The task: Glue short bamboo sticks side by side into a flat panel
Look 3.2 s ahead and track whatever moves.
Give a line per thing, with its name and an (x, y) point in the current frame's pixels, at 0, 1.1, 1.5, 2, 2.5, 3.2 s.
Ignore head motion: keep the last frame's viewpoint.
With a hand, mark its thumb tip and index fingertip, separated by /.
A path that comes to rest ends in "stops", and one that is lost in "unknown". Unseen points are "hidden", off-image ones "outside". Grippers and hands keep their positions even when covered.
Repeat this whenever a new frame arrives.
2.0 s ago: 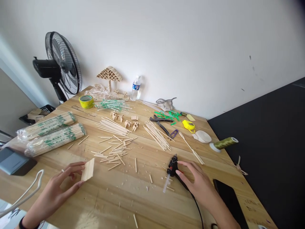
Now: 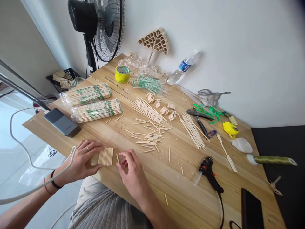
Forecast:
left hand: (102, 162)/(106, 150) (110, 163)/(112, 149) (109, 163)/(112, 150) (109, 163)/(113, 150) (109, 166)/(113, 147) (103, 163)/(107, 148)
right hand: (121, 164)/(118, 157) (113, 166)/(114, 151) (115, 166)/(113, 151) (115, 166)/(113, 151) (115, 166)/(113, 151) (110, 167)/(111, 148)

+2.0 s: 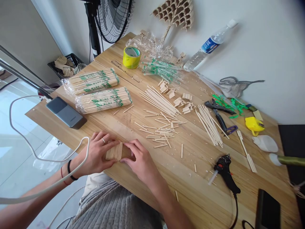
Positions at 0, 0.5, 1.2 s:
left hand: (117, 157)/(121, 144) (117, 160)/(121, 141) (110, 157)/(114, 142)

